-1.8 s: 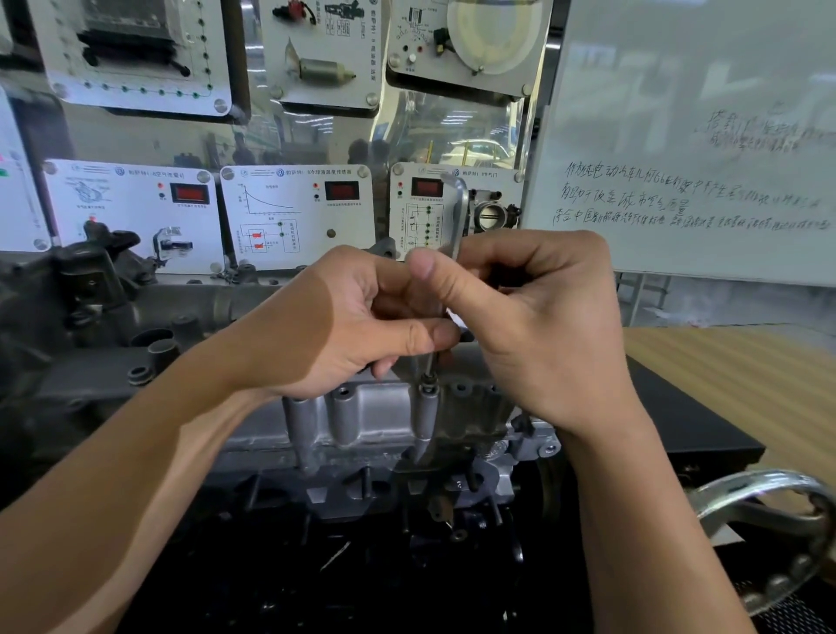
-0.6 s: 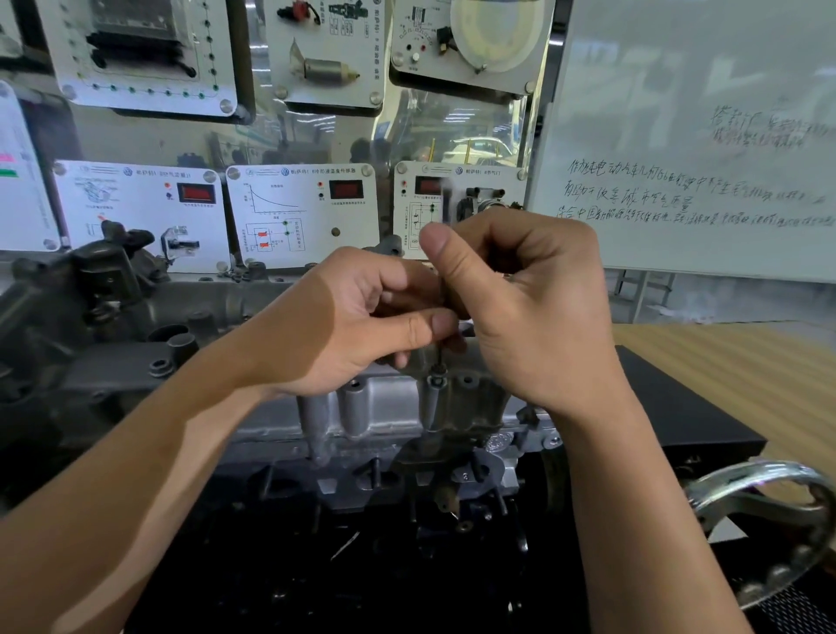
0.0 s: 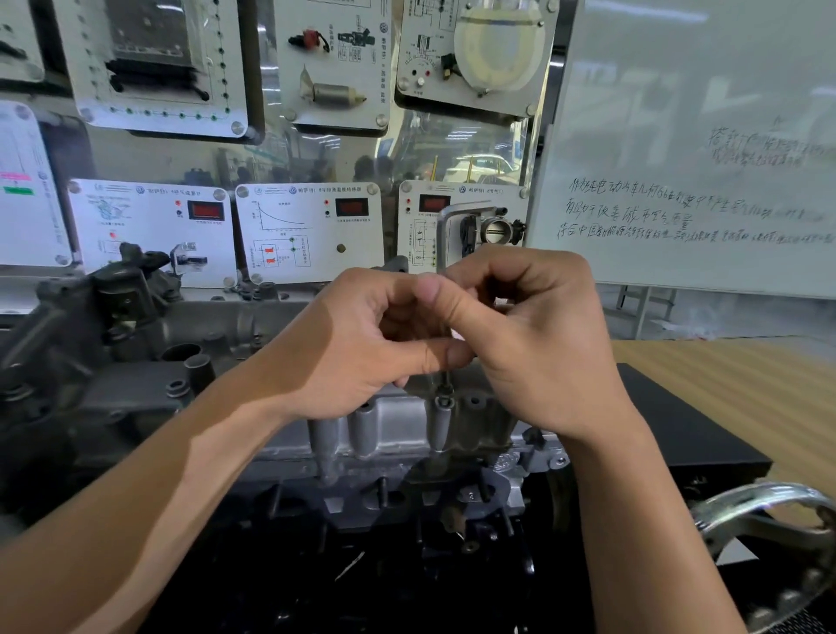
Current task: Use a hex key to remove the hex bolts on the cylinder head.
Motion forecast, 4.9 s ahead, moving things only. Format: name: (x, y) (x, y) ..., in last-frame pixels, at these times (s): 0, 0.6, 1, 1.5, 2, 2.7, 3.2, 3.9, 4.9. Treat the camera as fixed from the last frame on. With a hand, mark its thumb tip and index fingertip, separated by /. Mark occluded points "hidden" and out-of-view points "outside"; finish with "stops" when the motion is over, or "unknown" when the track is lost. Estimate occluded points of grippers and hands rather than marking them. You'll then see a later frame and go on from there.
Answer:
silver L-shaped hex key: (443, 290) (446, 287) (449, 282) (449, 283) (453, 288) (473, 282) (462, 280) (465, 274) (578, 325)
left hand: (475, 348)/(475, 337) (466, 357)/(470, 351) (468, 353)/(467, 343) (468, 347)/(474, 353) (461, 337)/(468, 361) (482, 345)/(477, 339) (452, 358)/(443, 336) (487, 392)/(471, 345) (591, 352)/(597, 357)
right hand: (423, 282)/(431, 305) (431, 280)/(424, 313) (431, 280)/(436, 300) (439, 274)/(432, 300) (457, 273)/(434, 298) (457, 267)/(464, 320) (462, 262)/(444, 310) (446, 267)/(467, 314) (571, 305)/(596, 356)

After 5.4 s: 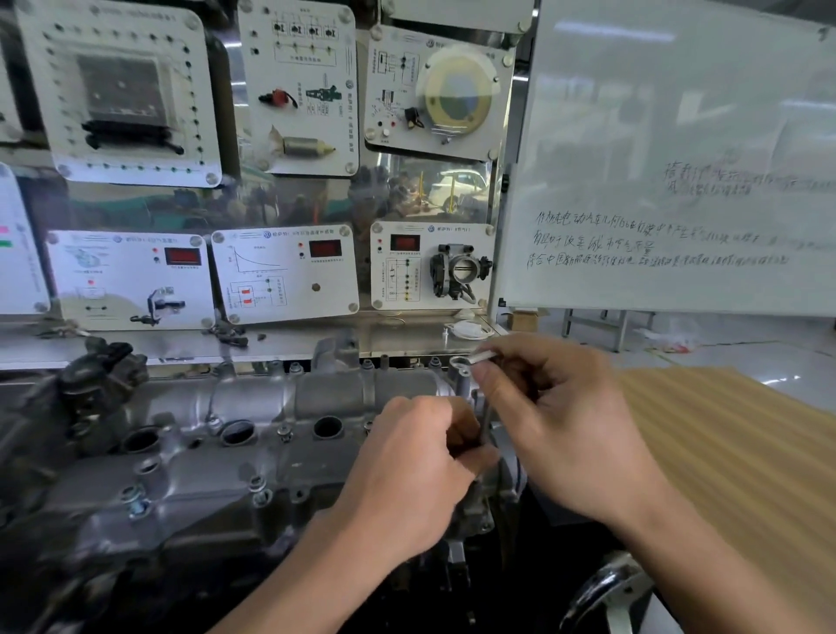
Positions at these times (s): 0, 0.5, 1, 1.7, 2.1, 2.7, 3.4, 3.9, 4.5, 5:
left hand: (493, 445)/(475, 459) (502, 427)/(504, 412) (484, 443)/(477, 467) (487, 435)/(491, 439) (489, 435)/(491, 450) (497, 438)/(502, 432) (494, 440)/(496, 437) (493, 434)/(480, 430) (505, 437)/(516, 437) (494, 432)/(508, 447)
right hand: (476, 364)/(477, 379) (476, 405)/(474, 403) (480, 399)/(459, 411) (473, 397)/(457, 396) (473, 396)/(462, 397) (467, 389)/(460, 389) (470, 391)/(463, 400) (471, 383)/(466, 395) (473, 378)/(467, 393) (465, 380)/(461, 388)

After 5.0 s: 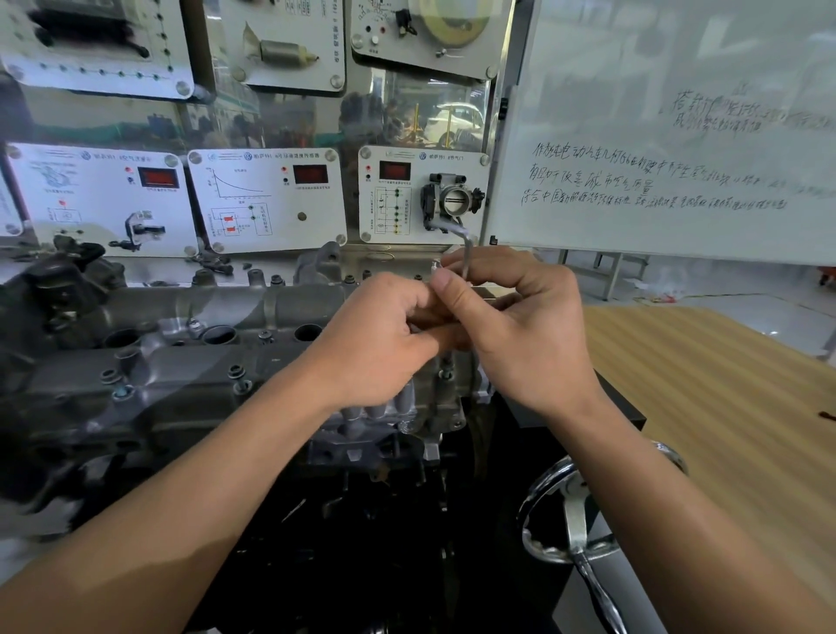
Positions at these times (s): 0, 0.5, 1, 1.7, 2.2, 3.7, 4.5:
silver L-shaped hex key: (462, 284) (459, 287) (469, 281) (466, 277) (444, 219) (421, 222) (425, 221)
left hand: (466, 330)/(477, 337) (470, 326)/(457, 326) (475, 332)/(481, 316) (466, 365)/(442, 372) (403, 221)/(412, 206) (422, 256)/(420, 259) (434, 244)/(421, 249)
right hand: (439, 275)/(435, 282) (444, 269)/(442, 272) (451, 267)/(444, 271) (452, 262)/(454, 291) (442, 195)/(431, 227) (412, 215)/(406, 215) (412, 199)/(409, 214)

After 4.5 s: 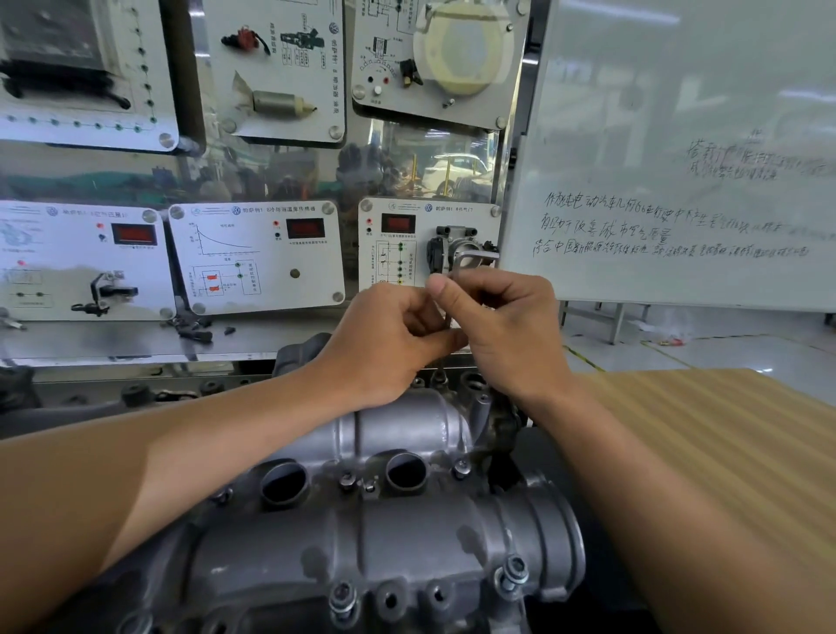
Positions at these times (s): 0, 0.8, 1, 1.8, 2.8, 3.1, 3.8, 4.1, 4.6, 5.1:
left hand: (462, 332)/(443, 338) (461, 324)/(463, 324) (449, 322)/(455, 331) (456, 326)/(468, 320) (448, 319)/(465, 318) (461, 328)/(464, 315) (461, 330)/(455, 324) (451, 327)/(460, 327) (445, 318)/(450, 328) (449, 319)/(457, 328)
right hand: (433, 277)/(429, 297) (443, 284)/(438, 307) (453, 283)/(436, 303) (433, 287)/(425, 299) (445, 281)/(433, 303) (439, 291)/(438, 295) (439, 282)/(438, 309) (432, 271)/(432, 304) (437, 260)/(431, 302) (454, 273)/(438, 301)

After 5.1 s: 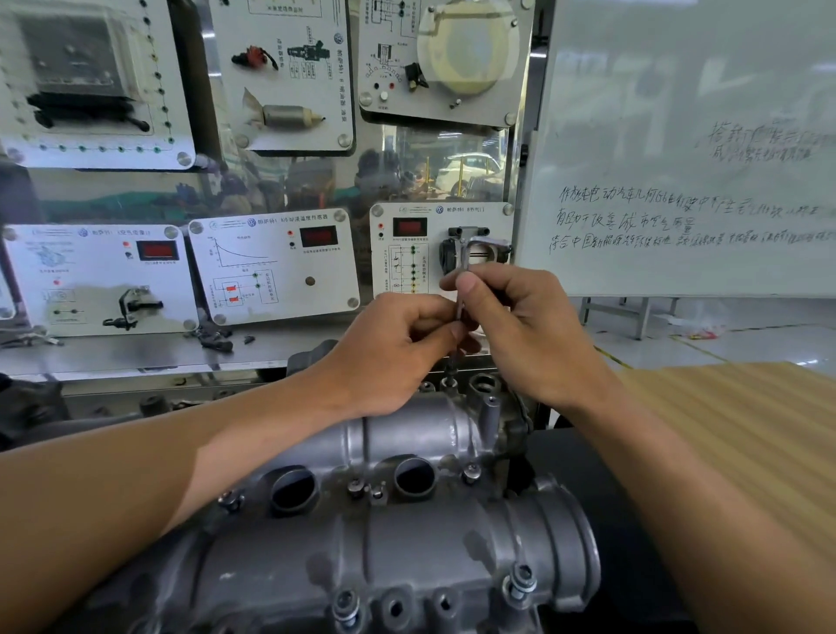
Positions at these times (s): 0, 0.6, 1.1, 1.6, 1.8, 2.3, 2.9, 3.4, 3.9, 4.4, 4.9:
silver L-shaped hex key: (460, 299) (458, 297) (443, 254) (356, 313) (354, 313) (351, 315) (350, 308) (345, 316) (343, 311) (351, 315) (349, 314)
left hand: (456, 322)/(465, 331) (457, 330)/(468, 327) (439, 303)/(446, 313) (369, 360)/(374, 360) (366, 362)/(368, 362) (358, 350)/(380, 337) (361, 339)/(376, 330) (368, 343)/(380, 333) (376, 356)/(355, 346) (358, 350)/(377, 338) (370, 351)/(376, 338)
right hand: (458, 275)/(442, 304) (456, 285)/(439, 295) (446, 231)/(427, 254) (352, 295)/(362, 326) (350, 298)/(354, 326) (340, 300)/(335, 321) (346, 300)/(332, 312) (343, 307)/(335, 314) (337, 308)/(343, 312) (342, 303)/(330, 307) (334, 308)/(343, 320)

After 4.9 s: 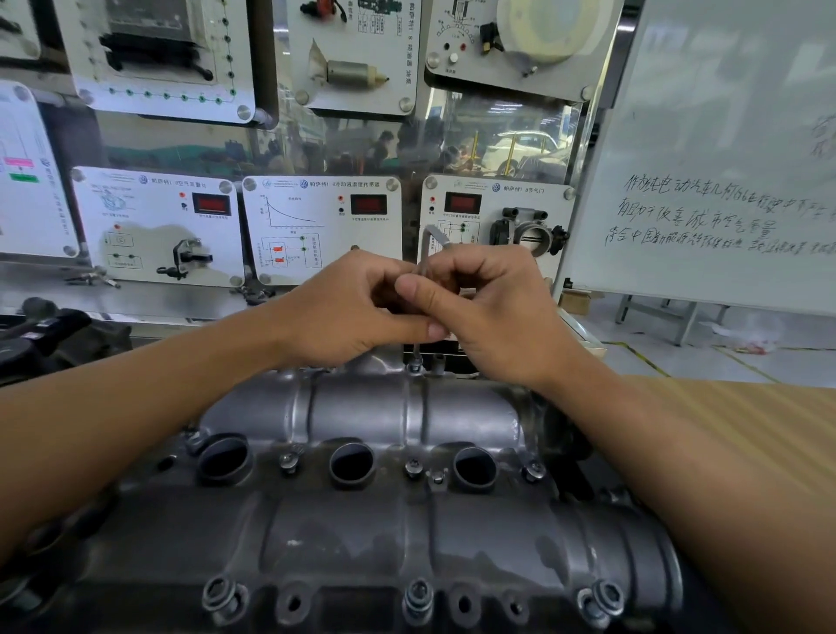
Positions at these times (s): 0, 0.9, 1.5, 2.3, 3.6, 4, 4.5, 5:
silver L-shaped hex key: (421, 290) (430, 283) (429, 289) (428, 281) (430, 279) (433, 280) (427, 249) (332, 264)
left hand: (440, 331)/(445, 319) (427, 320)/(447, 312) (434, 321)/(438, 310) (437, 316)/(449, 302) (446, 320)/(451, 309) (428, 357)/(455, 341) (429, 364)/(433, 357) (334, 313)/(339, 313)
right hand: (406, 282)/(413, 296) (428, 266)/(412, 274) (424, 260)/(410, 262) (421, 259)/(417, 282) (415, 261)/(417, 289) (432, 263)/(429, 297) (427, 213)/(423, 244) (322, 261)/(336, 293)

